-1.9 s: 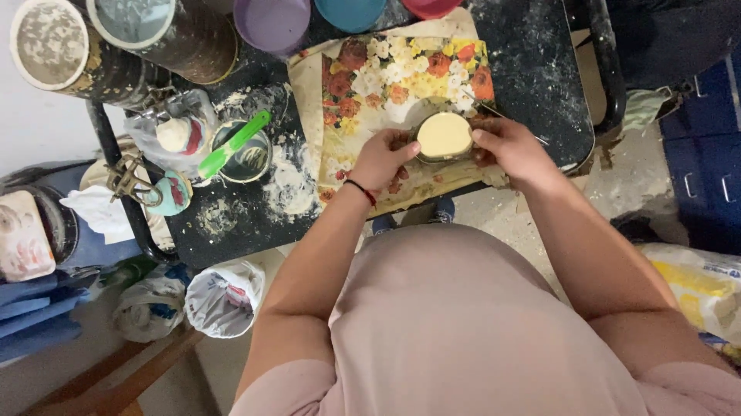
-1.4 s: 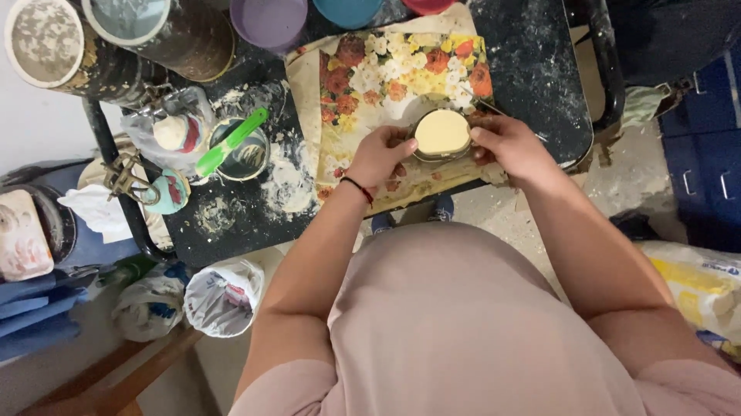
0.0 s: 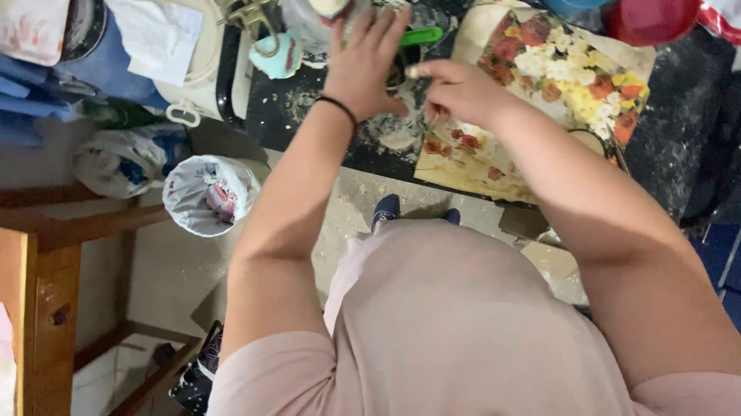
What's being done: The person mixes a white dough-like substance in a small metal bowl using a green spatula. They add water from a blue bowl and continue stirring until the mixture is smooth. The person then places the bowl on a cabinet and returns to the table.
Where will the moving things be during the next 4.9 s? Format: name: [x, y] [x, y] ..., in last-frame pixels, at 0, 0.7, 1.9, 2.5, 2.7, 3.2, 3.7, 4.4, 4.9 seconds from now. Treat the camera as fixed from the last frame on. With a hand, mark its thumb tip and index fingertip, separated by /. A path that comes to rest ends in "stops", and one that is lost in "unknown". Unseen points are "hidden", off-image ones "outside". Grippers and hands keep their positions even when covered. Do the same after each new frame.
small metal bowl of cream-colored paste: [585, 142] [585, 142] [585, 142] [585, 142] [585, 142] [585, 142] [585, 142] [586, 161] [590, 160]
left hand: [409, 113]/[409, 8] [417, 83]/[415, 3] [416, 96]/[409, 11] [413, 82]/[411, 10] [411, 78]/[413, 6] [418, 78]/[414, 7] [508, 130]/[512, 81] [558, 152]/[539, 144] [559, 150]/[536, 142]
right hand: [429, 94]/[410, 68] [438, 104]/[407, 65] [547, 130]/[535, 122] [438, 105]/[411, 67] [443, 112]/[404, 65] [426, 118]/[410, 65] [637, 157]/[630, 143] [599, 172]/[593, 168] [600, 172]/[593, 170]

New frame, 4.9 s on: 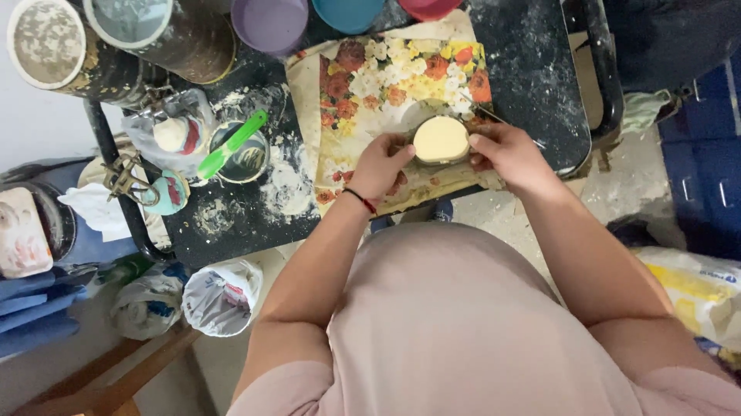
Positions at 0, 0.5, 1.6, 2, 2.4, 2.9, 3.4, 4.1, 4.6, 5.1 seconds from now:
small metal bowl of cream-colored paste: [441, 141] [441, 144] [413, 153] [413, 153] [413, 153] [413, 153] [413, 153] [431, 151] [603, 185] outside
left hand: [413, 145]/[403, 142] [413, 148]/[404, 145] [271, 167]/[244, 148] [287, 171]/[214, 111] [277, 151]/[210, 111] [282, 155]/[222, 105] [309, 173]/[231, 129] [402, 252]/[340, 223] [466, 282]/[431, 224] [627, 266]/[623, 196]
right hand: [472, 137]/[474, 133] [472, 139]/[474, 133] [386, 118]/[431, 141] [274, 168]/[255, 155] [296, 149]/[263, 155] [295, 184]/[266, 165] [439, 177]/[407, 92] [438, 172]/[408, 126] [584, 215]/[584, 142] outside

